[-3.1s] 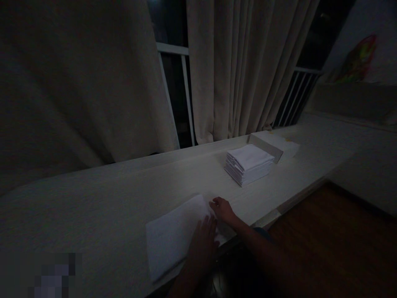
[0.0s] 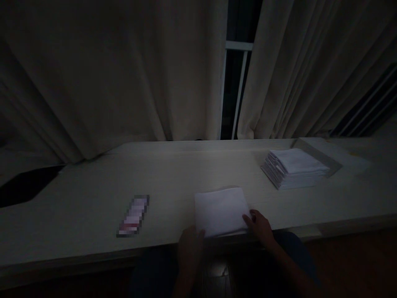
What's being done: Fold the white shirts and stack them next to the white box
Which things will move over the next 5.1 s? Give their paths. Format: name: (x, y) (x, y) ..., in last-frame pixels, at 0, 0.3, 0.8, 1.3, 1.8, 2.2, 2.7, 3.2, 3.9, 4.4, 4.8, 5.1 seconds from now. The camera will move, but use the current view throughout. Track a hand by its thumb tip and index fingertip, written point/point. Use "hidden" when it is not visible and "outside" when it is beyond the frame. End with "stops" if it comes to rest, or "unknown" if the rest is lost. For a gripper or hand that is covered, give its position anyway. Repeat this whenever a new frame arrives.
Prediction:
folded white shirt: (221, 212) (221, 212) (222, 211) (222, 212) (223, 208) (225, 206) (221, 214) (210, 205) (223, 200) (222, 200) (226, 206) (226, 209)
left hand: (202, 229)/(196, 228) (203, 231)/(199, 233) (200, 231)/(199, 234) (201, 230)/(197, 233) (198, 210)/(194, 206) (209, 215)/(207, 201) (212, 214)/(200, 202) (201, 192)/(198, 181) (218, 238)/(219, 219) (220, 232)/(216, 212) (210, 208)/(204, 198) (208, 213)/(203, 199)
right hand: (246, 215)/(251, 212) (246, 215)/(251, 214) (217, 244)/(210, 228) (250, 242)/(242, 225) (237, 252)/(235, 232) (198, 212)/(196, 204) (211, 192)/(210, 185) (226, 194)/(228, 190) (212, 245)/(210, 219) (246, 225)/(246, 209) (225, 236)/(223, 228) (198, 212)/(196, 200)

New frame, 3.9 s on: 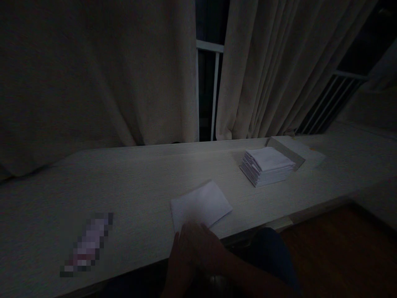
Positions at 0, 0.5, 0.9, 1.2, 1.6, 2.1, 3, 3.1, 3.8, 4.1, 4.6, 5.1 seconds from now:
folded white shirt: (200, 208) (200, 208) (204, 214) (204, 217) (203, 219) (202, 222) (201, 206) (201, 205) (204, 203) (199, 213) stops
left hand: (196, 250)/(197, 229) (198, 243)/(193, 222) (186, 219)/(180, 209) (185, 224)/(179, 209) (189, 219)/(174, 209) unknown
right hand: (187, 262)/(185, 232) (225, 230)/(225, 213) (202, 248)/(200, 239) (170, 226)/(170, 212) (203, 194)/(204, 184) (225, 216)/(227, 214) (225, 222)/(223, 219) (227, 224)/(225, 219) (228, 215)/(230, 209) (229, 216)/(229, 208) (216, 190)/(219, 192) (201, 207)/(206, 192)

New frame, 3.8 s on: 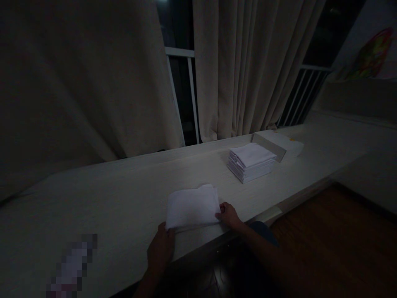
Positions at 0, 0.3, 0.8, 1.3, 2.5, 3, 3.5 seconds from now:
folded white shirt: (193, 208) (189, 219) (190, 220) (187, 220) stops
left hand: (171, 229)/(168, 225) (167, 249)/(166, 233) (190, 232)/(192, 217) (187, 225)/(184, 210) (160, 251)/(152, 242) (169, 252)/(159, 252) (166, 256)/(170, 237)
right hand: (218, 215)/(219, 209) (219, 217)/(218, 209) (205, 193)/(208, 195) (188, 213)/(193, 197) (235, 219)/(233, 215) (214, 232)/(211, 219) (213, 234)/(212, 219)

